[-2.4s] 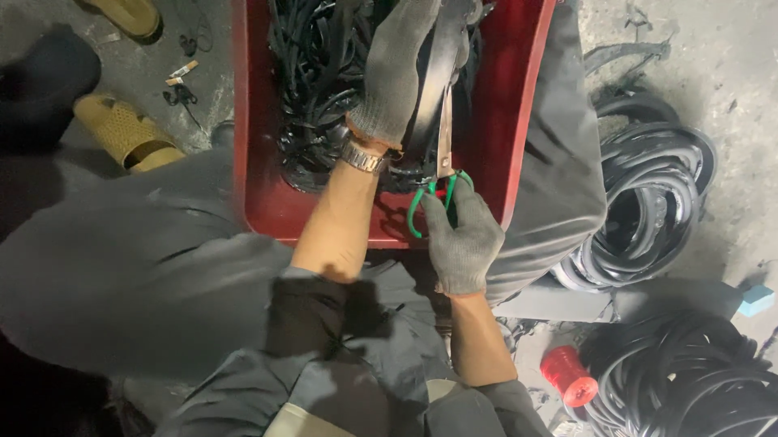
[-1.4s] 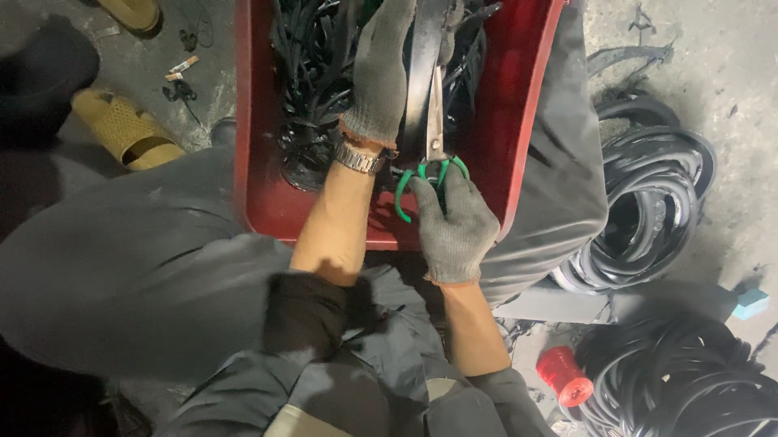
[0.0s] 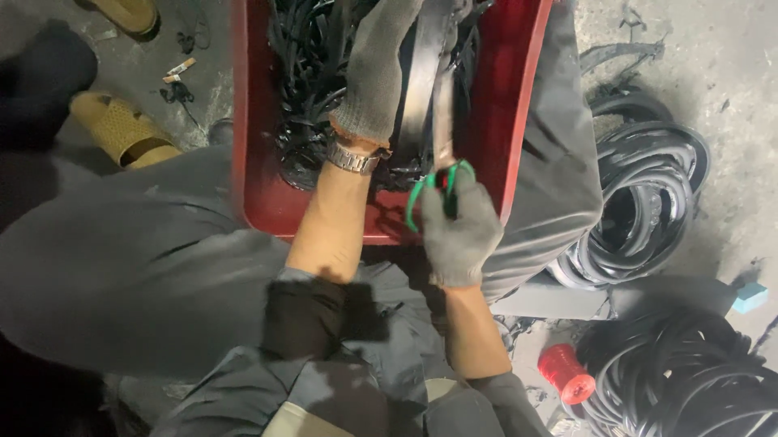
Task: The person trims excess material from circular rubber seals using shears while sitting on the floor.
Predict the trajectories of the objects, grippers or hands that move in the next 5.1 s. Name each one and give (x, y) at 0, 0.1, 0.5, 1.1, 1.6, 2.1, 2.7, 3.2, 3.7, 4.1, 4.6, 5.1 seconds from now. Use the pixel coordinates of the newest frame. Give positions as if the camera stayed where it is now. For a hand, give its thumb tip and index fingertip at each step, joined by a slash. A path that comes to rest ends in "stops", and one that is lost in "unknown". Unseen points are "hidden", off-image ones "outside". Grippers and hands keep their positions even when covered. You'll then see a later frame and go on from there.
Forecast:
green-handled shears: (444, 152) (474, 132) (431, 165) (428, 155) (434, 139) (459, 96) (501, 62) (470, 148) (485, 197) (448, 177) (453, 174) (454, 169)
black rubber ring seal: (424, 58) (420, 59) (420, 60) (415, 56) (421, 59) (435, 59) (440, 47) (427, 47) (504, 39) (445, 51) (451, 59) (451, 62)
left hand: (400, 26)/outside (401, 24)/outside (399, 24)/outside (397, 26)/(400, 2) (403, 27)/(411, 0) (405, 25)/outside outside/(446, 63) outside (470, 2)/(510, 46) outside/(479, 5) outside/(492, 11) (436, 7)/(487, 19)
right hand: (436, 186)/(457, 163) (458, 172)/(474, 154) (419, 201)/(439, 181) (412, 187)/(431, 172) (415, 175)/(433, 158) (441, 138)/(458, 117) (522, 84)/(493, 80) (485, 174)/(441, 179) (470, 232)/(458, 205) (435, 208)/(456, 193) (436, 206)/(461, 190) (435, 198)/(461, 183)

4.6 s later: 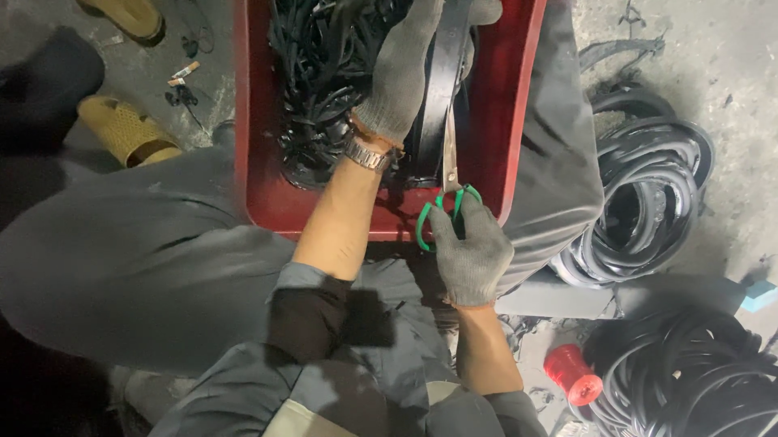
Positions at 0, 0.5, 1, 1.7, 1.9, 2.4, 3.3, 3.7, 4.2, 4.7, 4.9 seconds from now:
green-handled shears: (451, 176) (451, 171) (455, 159) (482, 121) (486, 108) (502, 54) (475, 173) (473, 195) (461, 168) (443, 172) (440, 169)
black rubber ring seal: (445, 63) (445, 67) (447, 66) (464, 68) (464, 66) (466, 65) (460, 56) (509, 50) (426, 61) stops
left hand: outside/(485, 17) (429, 14)/(481, 25) (436, 18)/(465, 42) (454, 22)/(500, 36) (452, 20)/(498, 42) (451, 34)/(471, 13) outside/(493, 22) outside/(518, 10) outside (403, 17)/outside (410, 22)/outside
right hand: (434, 208)/(459, 192) (434, 200)/(458, 185) (437, 189)/(460, 173) (459, 157)/(480, 145) (464, 145)/(485, 134) (486, 98)/(499, 106) (481, 195)/(452, 195) (464, 228)/(464, 206) (448, 200)/(472, 183) (431, 203)/(452, 189) (426, 199)/(449, 188)

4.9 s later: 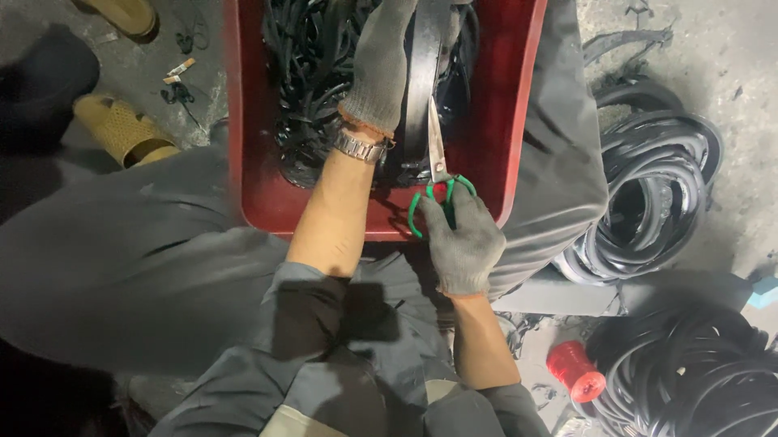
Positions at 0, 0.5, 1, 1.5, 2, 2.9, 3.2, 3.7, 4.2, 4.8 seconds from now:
green-handled shears: (438, 168) (438, 159) (443, 143) (451, 124) (471, 92) (506, 66) (467, 139) (455, 167) (435, 167) (441, 140)
black rubber ring seal: (424, 58) (426, 56) (433, 60) (439, 58) (452, 56) (456, 51) (441, 52) (434, 60) stops
left hand: (405, 17)/outside (403, 8)/(434, 17) outside/(462, 8) outside/(464, 17) (438, 11)/(475, 10) (439, 9)/(478, 41) outside/(473, 14) outside/(473, 4) (422, 1)/(461, 18) outside/(469, 13)
right hand: (424, 198)/(447, 187) (423, 186)/(448, 176) (426, 178)/(449, 165) (432, 163)/(452, 148) (452, 133)/(469, 120) (533, 94)/(500, 97) (499, 156)/(473, 158) (451, 197)/(451, 187) (419, 199)/(446, 178) (424, 171)/(443, 154)

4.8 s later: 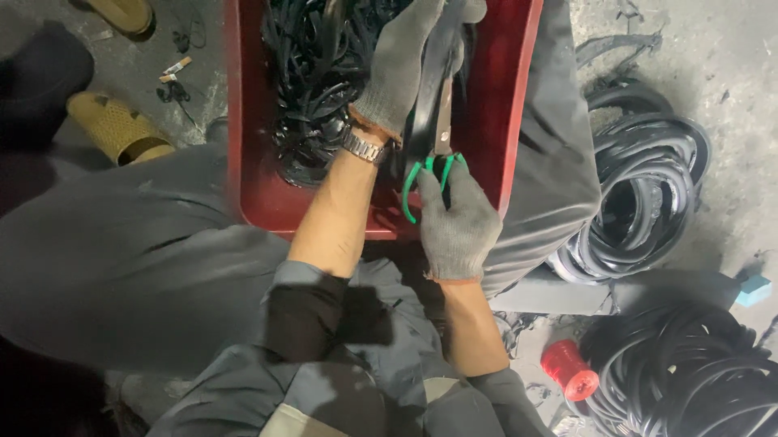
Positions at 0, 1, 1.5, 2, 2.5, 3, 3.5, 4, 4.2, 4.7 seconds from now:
green-handled shears: (442, 138) (436, 172) (434, 165) (433, 151) (431, 165) (434, 152) (445, 130) (449, 107) (448, 116) (454, 161)
left hand: outside/(471, 13) outside/(462, 14) outside/(461, 22) (422, 3)/(450, 22) (420, 3)/(453, 18) (419, 10)/(450, 24) (429, 6)/(458, 19) (421, 12)/outside (421, 9)/(451, 14) outside/(461, 3)
right hand: (426, 170)/(445, 152) (425, 204)/(450, 184) (418, 196)/(438, 184) (416, 185)/(437, 170) (416, 193)/(441, 177) (415, 183)/(438, 176) (426, 164)/(444, 156) (430, 141)/(449, 143) (431, 148)/(447, 143) (447, 192)/(450, 178)

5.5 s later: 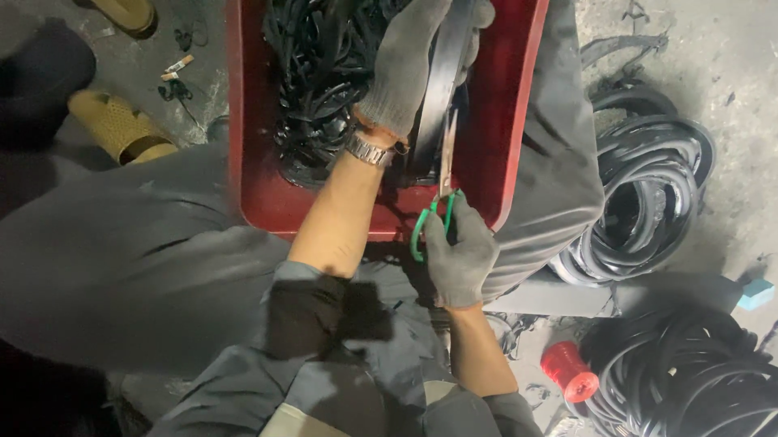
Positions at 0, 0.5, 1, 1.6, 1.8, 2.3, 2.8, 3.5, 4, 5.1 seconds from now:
green-handled shears: (445, 181) (440, 179) (441, 171) (442, 165) (446, 157) (448, 148) (496, 115) (468, 167) (448, 162) (458, 144)
left hand: outside/(479, 19) outside/(459, 13) outside/(467, 21) (433, 3)/(465, 20) (436, 4)/(467, 26) outside/(461, 12) (454, 3)/(481, 34) outside/(465, 14) (433, 10)/(461, 21) (450, 5)/(478, 23)
right hand: (434, 212)/(454, 189) (424, 209)/(447, 195) (423, 200)/(449, 191) (426, 194)/(452, 183) (429, 188)/(453, 179) (448, 183)/(446, 170) (485, 149)/(462, 145) (462, 197)/(450, 188) (431, 196)/(455, 176) (439, 178)/(461, 164)

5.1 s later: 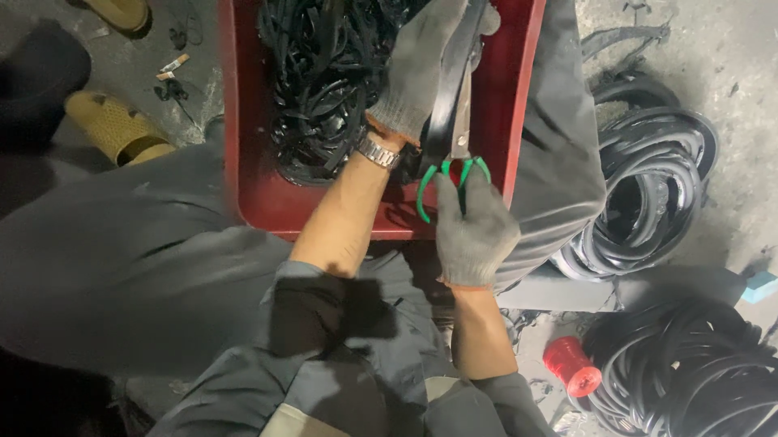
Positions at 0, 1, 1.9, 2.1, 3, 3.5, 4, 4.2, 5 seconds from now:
green-handled shears: (461, 141) (460, 145) (478, 98) (488, 101) (464, 184) (449, 171) (447, 155) (443, 162) (446, 140)
black rubber ring seal: (455, 58) (453, 57) (468, 60) (467, 62) (452, 66) (447, 66) (442, 63) (442, 40) outside
left hand: outside/(482, 18) outside/(481, 9) (467, 7)/(491, 29) (466, 2)/(483, 4) outside/(486, 20) outside/(476, 22) outside/(471, 21) outside outside
right hand: (441, 176)/(464, 161) (441, 176)/(464, 163) (456, 138)/(479, 125) (478, 139)/(489, 129) (459, 213)/(453, 199) (432, 205)/(461, 185) (431, 185)/(454, 174) (433, 191)/(452, 174) (431, 172)/(459, 154)

